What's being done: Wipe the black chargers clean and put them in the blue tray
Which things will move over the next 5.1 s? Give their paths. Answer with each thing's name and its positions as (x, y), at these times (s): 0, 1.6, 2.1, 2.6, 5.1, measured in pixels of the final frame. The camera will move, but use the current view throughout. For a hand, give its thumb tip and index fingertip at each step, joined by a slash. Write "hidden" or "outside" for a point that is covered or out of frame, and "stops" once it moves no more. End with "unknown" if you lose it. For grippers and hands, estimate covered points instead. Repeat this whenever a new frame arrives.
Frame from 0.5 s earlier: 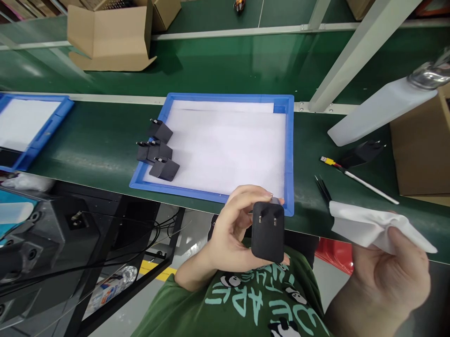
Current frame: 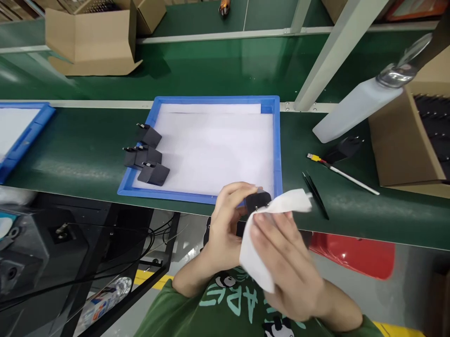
black charger: (257, 203) (275, 234) (272, 232) (270, 247) (263, 241)
white wiping cloth: (266, 229) (301, 275) hidden hidden (297, 180)
left hand: (266, 225)/(256, 191) (271, 272)/(274, 221) (274, 257)/(269, 214) (278, 261)/(270, 213) (278, 241)/(277, 213)
right hand: (277, 257)/(260, 232) (272, 284)/(260, 294) unknown

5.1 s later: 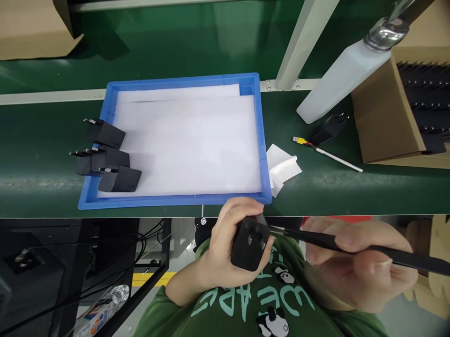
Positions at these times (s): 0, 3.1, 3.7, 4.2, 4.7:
black charger: (250, 243) (256, 251) (256, 255) (256, 259) (255, 261)
black tweezers: hidden hidden hidden (331, 223) (324, 217)
left hand: (267, 239)/(263, 212) (266, 242)/(271, 221) (268, 248)/(270, 224) (272, 256)/(273, 228) (270, 262)/(276, 232)

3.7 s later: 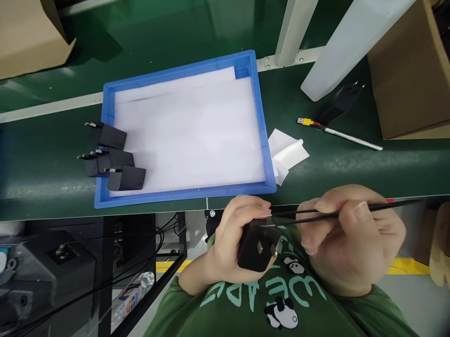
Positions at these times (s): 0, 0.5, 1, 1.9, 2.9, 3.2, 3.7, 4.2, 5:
black charger: (258, 245) (258, 249) (256, 252) (249, 262) (252, 263) (251, 263) (244, 235) (238, 227) (246, 247)
black tweezers: hidden (335, 208) (329, 202) (328, 224) (347, 232) (342, 238) (395, 166) (317, 152) (315, 157)
left hand: (272, 238)/(271, 214) (276, 246)/(274, 218) (274, 252)/(277, 222) (281, 284)/(288, 256) (280, 281)/(289, 257) (281, 280)/(287, 256) (277, 243)/(256, 208) (269, 225)/(241, 200) (300, 282)/(245, 213)

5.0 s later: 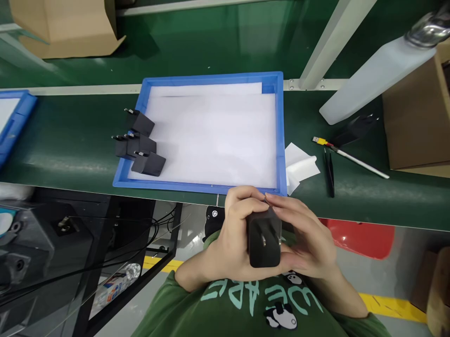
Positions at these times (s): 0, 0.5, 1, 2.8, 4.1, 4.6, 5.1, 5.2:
black charger: (264, 238) (268, 231) (265, 237) (266, 241) (272, 230) (271, 227) stops
left hand: (310, 275)/(272, 205) (309, 302)/(275, 200) (266, 223)/(265, 229) (256, 233)/(261, 236) (249, 241)/(261, 239) (256, 239)/(257, 232) stops
right hand: (272, 242)/(275, 210) (270, 244)/(277, 205) (272, 234)/(271, 214) (270, 245)/(277, 222) (278, 232)/(270, 235) (278, 230)/(270, 231) (274, 231)/(271, 226) (271, 236)/(273, 222)

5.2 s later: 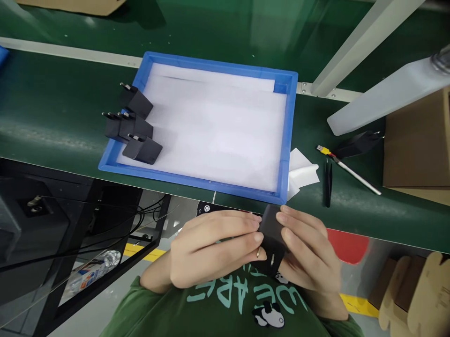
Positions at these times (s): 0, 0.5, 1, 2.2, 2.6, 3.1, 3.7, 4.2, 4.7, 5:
black charger: (272, 237) (270, 247) (274, 253) (280, 252) (282, 245) (295, 238) (297, 230) (303, 229) (302, 232) (299, 240)
left hand: (258, 248)/(261, 243) (267, 252)/(259, 245) (282, 280)/(266, 236) (286, 291)/(291, 233) (280, 298)/(270, 239) (293, 287)/(280, 232) (303, 307)/(279, 219) (318, 278)/(278, 213) (329, 271)/(281, 218) (310, 332)/(281, 211)
right hand: (270, 242)/(280, 232) (268, 250)/(278, 226) (270, 259)/(278, 224) (267, 263)/(296, 231) (270, 263)/(308, 230) (280, 248)/(332, 231) (288, 264)/(325, 220) (300, 268)/(318, 223) (303, 264)/(313, 230) (309, 269)/(312, 231)

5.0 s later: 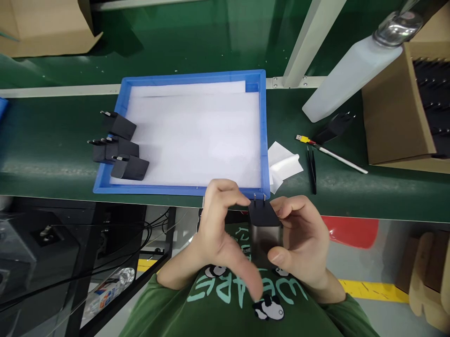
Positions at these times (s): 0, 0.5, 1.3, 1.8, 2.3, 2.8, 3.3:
black charger: (266, 231) (261, 244) (264, 242) (267, 237) (267, 237) (261, 240) (233, 212)
left hand: (270, 316)/(247, 206) (283, 296)/(269, 228) unknown
right hand: (269, 257)/(282, 221) (265, 267)/(278, 227) (268, 293)/(285, 232) (259, 255)/(288, 228) (263, 247)/(284, 236) (260, 251)/(275, 236) (299, 177)/(294, 183)

